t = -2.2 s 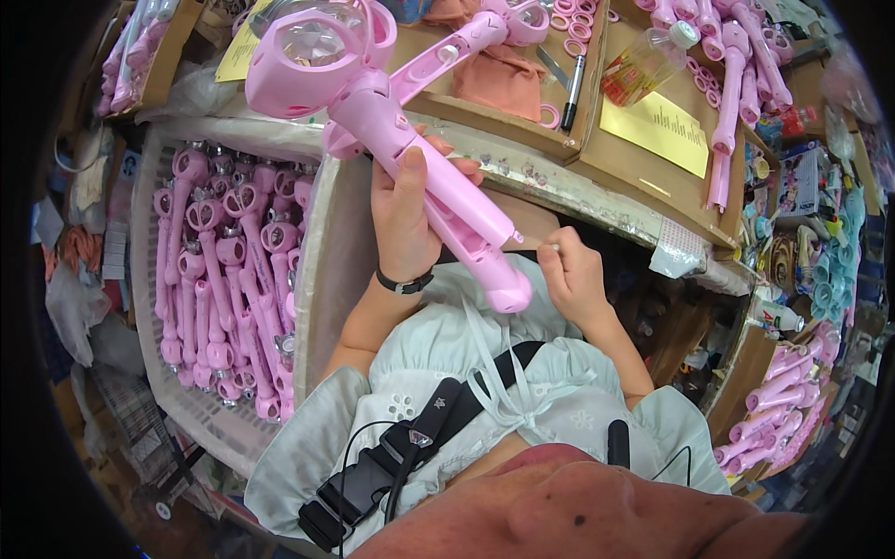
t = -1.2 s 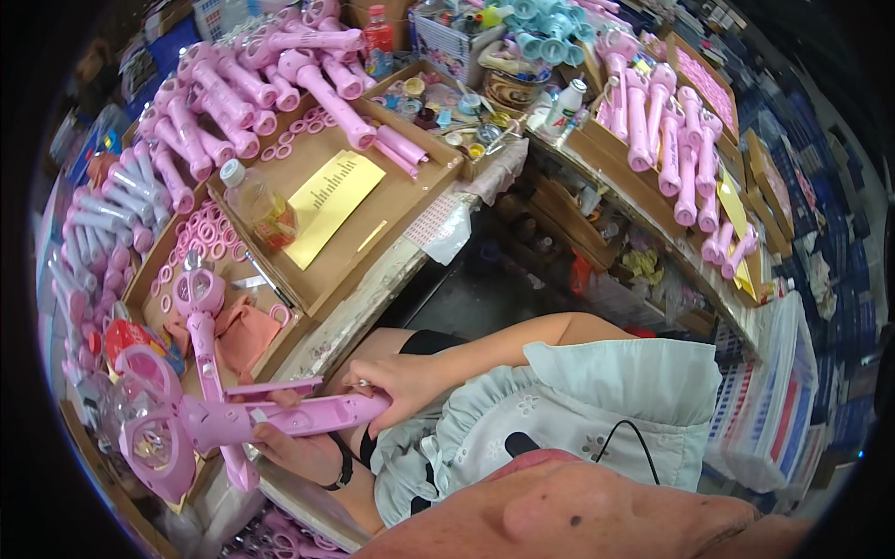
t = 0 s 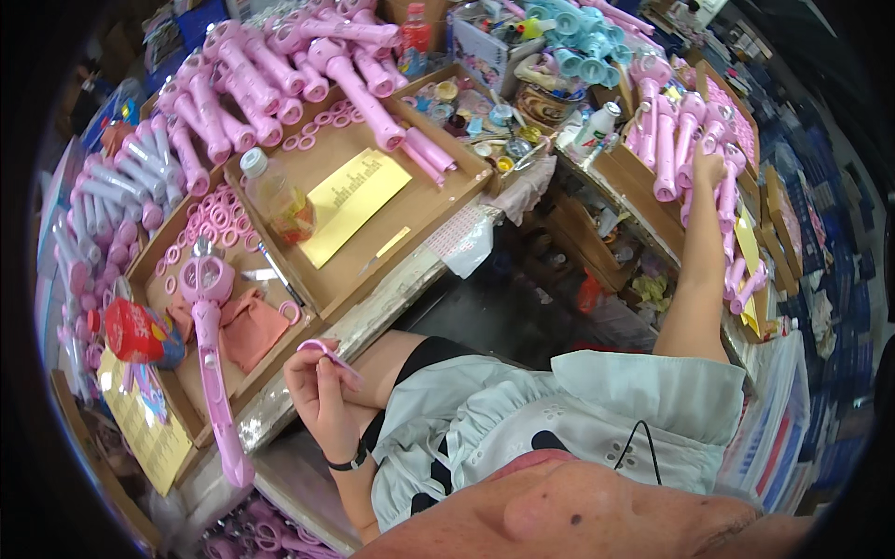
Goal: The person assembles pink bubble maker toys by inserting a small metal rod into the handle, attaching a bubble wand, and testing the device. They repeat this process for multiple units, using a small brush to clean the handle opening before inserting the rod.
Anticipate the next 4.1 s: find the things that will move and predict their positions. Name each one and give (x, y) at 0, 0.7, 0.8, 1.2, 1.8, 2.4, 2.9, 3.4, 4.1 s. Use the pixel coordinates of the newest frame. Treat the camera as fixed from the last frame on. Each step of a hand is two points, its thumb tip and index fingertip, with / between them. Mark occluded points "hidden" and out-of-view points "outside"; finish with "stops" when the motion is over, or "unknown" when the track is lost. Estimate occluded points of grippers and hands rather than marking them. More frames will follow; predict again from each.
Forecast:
pink battery cover: (329, 356) (318, 423) (321, 411) (336, 359) (373, 387) (357, 352) (297, 362) (305, 359) (307, 357)
pink bubble wand with round head: (213, 366) (213, 366) (213, 366) (217, 371) (263, 373) (273, 362) (277, 362) (270, 367) (281, 357)
small white screwdriver: hidden hidden hidden hidden hidden (376, 314) hidden hidden (359, 357)
left hand: (323, 361)/(320, 353) (273, 411)/(289, 404) (285, 410)/(299, 392) (235, 456)/(243, 423) (323, 420)/(324, 372) (350, 406)/(329, 371) (348, 387)/(331, 361) (350, 384)/(335, 359) (336, 379)/(335, 360)
right hand: (694, 142)/(710, 156) (386, 439)/(357, 444) (377, 426)/(356, 426) (377, 350)/(367, 341) (360, 370)/(311, 361) (362, 331)/(341, 319) (353, 375)/(338, 382) (355, 384)/(340, 382) (353, 370)/(335, 355)

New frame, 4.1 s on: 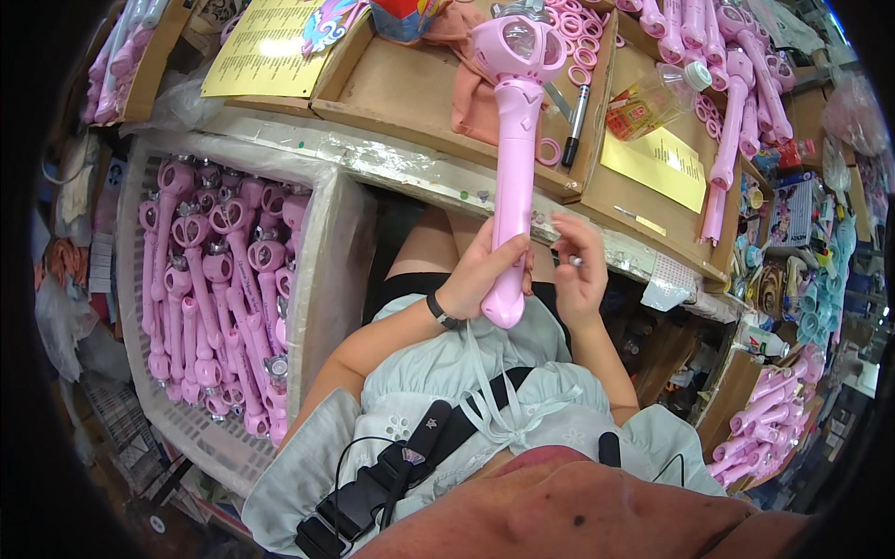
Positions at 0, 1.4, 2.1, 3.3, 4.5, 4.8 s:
small white screwdriver: (572, 260) (543, 267) (570, 267) (562, 275) (623, 223) (666, 160)
left hand: (519, 237)/(525, 221) (498, 223)/(515, 210) (518, 229)/(517, 205) (494, 216)/(523, 227) (480, 214)/(510, 236) (481, 215)/(510, 241)
right hand: (558, 261)/(553, 230) (559, 284)/(558, 270) (579, 265)/(580, 253) (565, 279)/(572, 274) (623, 232)/(622, 228) (652, 199)/(657, 198)

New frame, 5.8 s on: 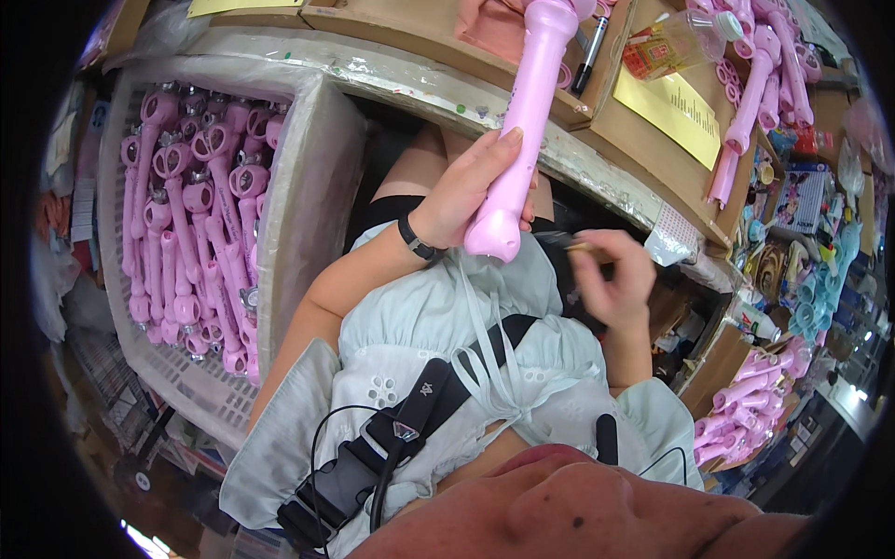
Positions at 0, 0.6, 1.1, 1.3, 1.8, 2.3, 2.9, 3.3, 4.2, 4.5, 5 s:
pink battery cover: (529, 123) (532, 125) (533, 127) (534, 128) (535, 130) (535, 130) (534, 128) (533, 129) (538, 121) (530, 106) (504, 77)
pink bubble wand with round head: (530, 105) (532, 108) (531, 110) (531, 111) (532, 113) (532, 113) (531, 111) (529, 113) (535, 103) (532, 86) (508, 67)
blade with yellow handle: (571, 246) (541, 236) (534, 259) (539, 251) (526, 260) (520, 259) (530, 235) (535, 232) (676, 143) (668, 158) (668, 158)
left hand: (514, 133)/(526, 152) (516, 131)/(530, 154) (507, 126)/(534, 156) (509, 126)/(536, 157) (515, 126)/(538, 158) (513, 127)/(536, 159) (513, 127)/(533, 155) (512, 127)/(533, 151) (524, 202)/(523, 145) (503, 172)/(522, 152) (462, 144)/(516, 153)
right hand: (583, 249)/(589, 236) (544, 245)/(553, 238) (539, 254)/(545, 248) (546, 253)/(549, 245) (541, 255)/(543, 250) (533, 261)/(533, 258) (540, 246)/(545, 239) (537, 241)/(543, 234) (682, 157)/(688, 153) (510, 250)/(517, 200) (727, 69)/(727, 57)

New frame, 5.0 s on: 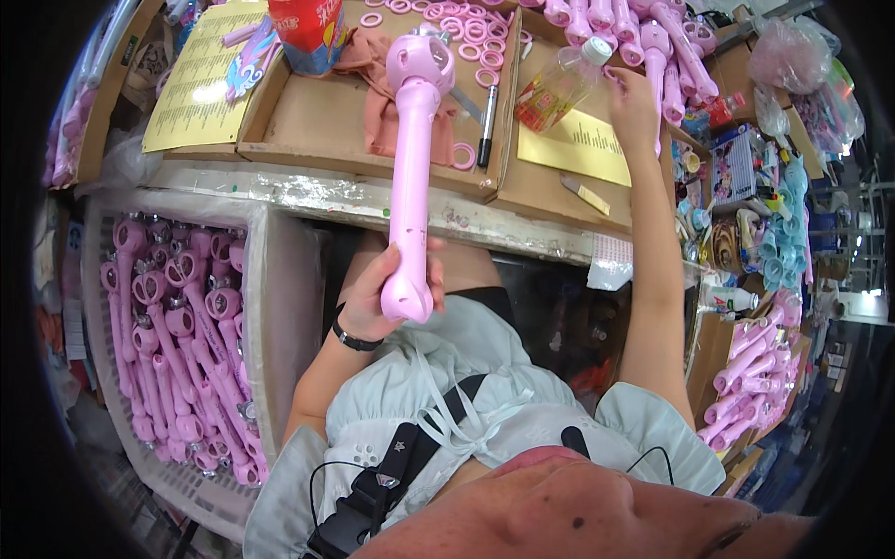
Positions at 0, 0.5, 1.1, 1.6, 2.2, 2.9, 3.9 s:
pink battery cover: (411, 177) (416, 180) (425, 191) (433, 194) (435, 196) stops
pink bubble wand with round head: (413, 168) (416, 167) (424, 180) (428, 179) (431, 181) (430, 185) (431, 188)
small white screwdriver: hidden hidden (543, 261) (489, 293) (474, 299) (477, 297) (484, 294)
left hand: (390, 246)/(439, 239) (401, 268)/(450, 247) (429, 259)/(457, 237) (444, 261)/(452, 249) (443, 264)/(446, 249) (443, 263)/(445, 250) (428, 248)/(451, 251)
right hand: (617, 86)/(614, 75) (548, 75)/(538, 61) (558, 260)/(554, 245) (498, 301)/(495, 294) (481, 294)/(487, 326) (478, 309)/(483, 299) (488, 306)/(481, 275)

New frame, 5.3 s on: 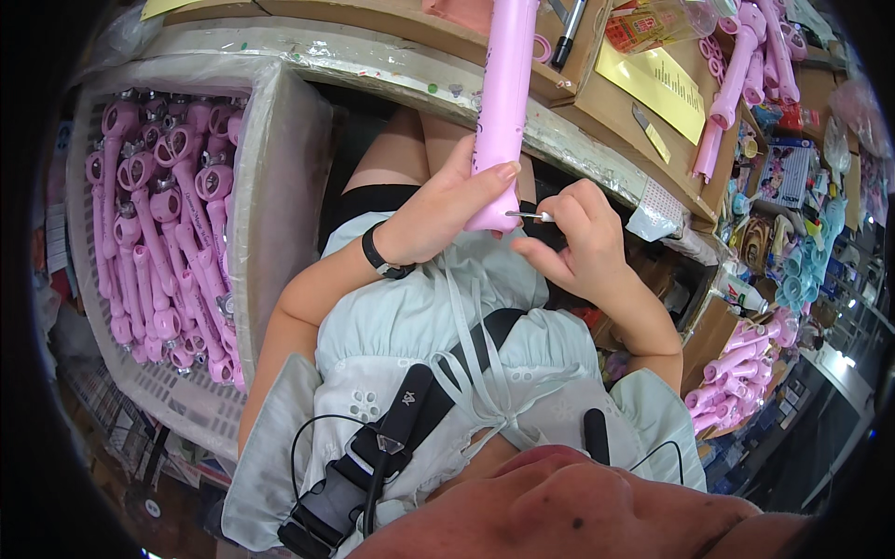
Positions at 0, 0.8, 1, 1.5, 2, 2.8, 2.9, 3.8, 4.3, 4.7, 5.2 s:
pink battery cover: (509, 95) (509, 95) (509, 96) (508, 97) (512, 98) (507, 90) (504, 90) (486, 79) stops
pink bubble wand with round head: (506, 78) (506, 78) (506, 79) (506, 81) (506, 81) (501, 73) (498, 74) (482, 65) stops
small white screwdriver: (541, 217) (534, 214) (540, 216) (542, 220) (545, 223) (528, 222) (524, 221) (517, 223) (516, 216) (529, 228) (528, 228)
blade with yellow handle: (652, 133) (652, 133) (652, 133) (652, 133) (652, 133) (652, 133) (652, 133) (647, 128) (529, 232) (509, 198) (507, 198)
left hand: (503, 166)/(509, 153) (503, 165)/(513, 156) (502, 166)/(513, 157) (501, 163)/(514, 154) (477, 252)/(523, 188) (477, 238)/(538, 169) (470, 237)/(536, 168) (450, 216)/(528, 150) (456, 214)/(520, 136) stops
right hand: (520, 233)/(551, 218) (541, 228)/(539, 203) (525, 230)/(542, 202) (512, 244)/(543, 212) (507, 228)/(541, 211) (519, 227)/(526, 212) (523, 224)/(517, 211) (650, 140)/(659, 132) (549, 218)/(561, 204) (522, 201)/(538, 190) (534, 199)/(535, 186)

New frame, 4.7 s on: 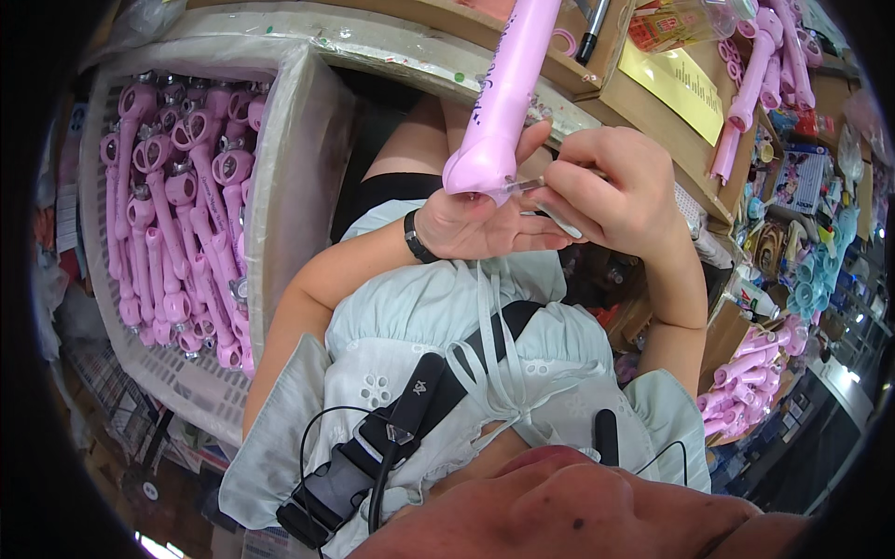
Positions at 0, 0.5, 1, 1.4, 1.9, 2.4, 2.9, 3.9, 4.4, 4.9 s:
small white screwdriver: (554, 217) (553, 216) (553, 215) (530, 195) (551, 215) (552, 215) (553, 215) (549, 215) (541, 213) (539, 214)
blade with yellow handle: (538, 183) (535, 184) (538, 178) (523, 200) (558, 196) (559, 185) (552, 192) (565, 154) (614, 198) (591, 215)
right hand: (549, 188)/(566, 177) (560, 188)/(563, 174) (557, 187)/(563, 176) (555, 202)/(554, 186) (564, 204)/(585, 193) (556, 200)/(580, 186) (555, 193)/(576, 185) (570, 164)/(590, 155) (646, 218)/(597, 160) (571, 215)/(580, 200)

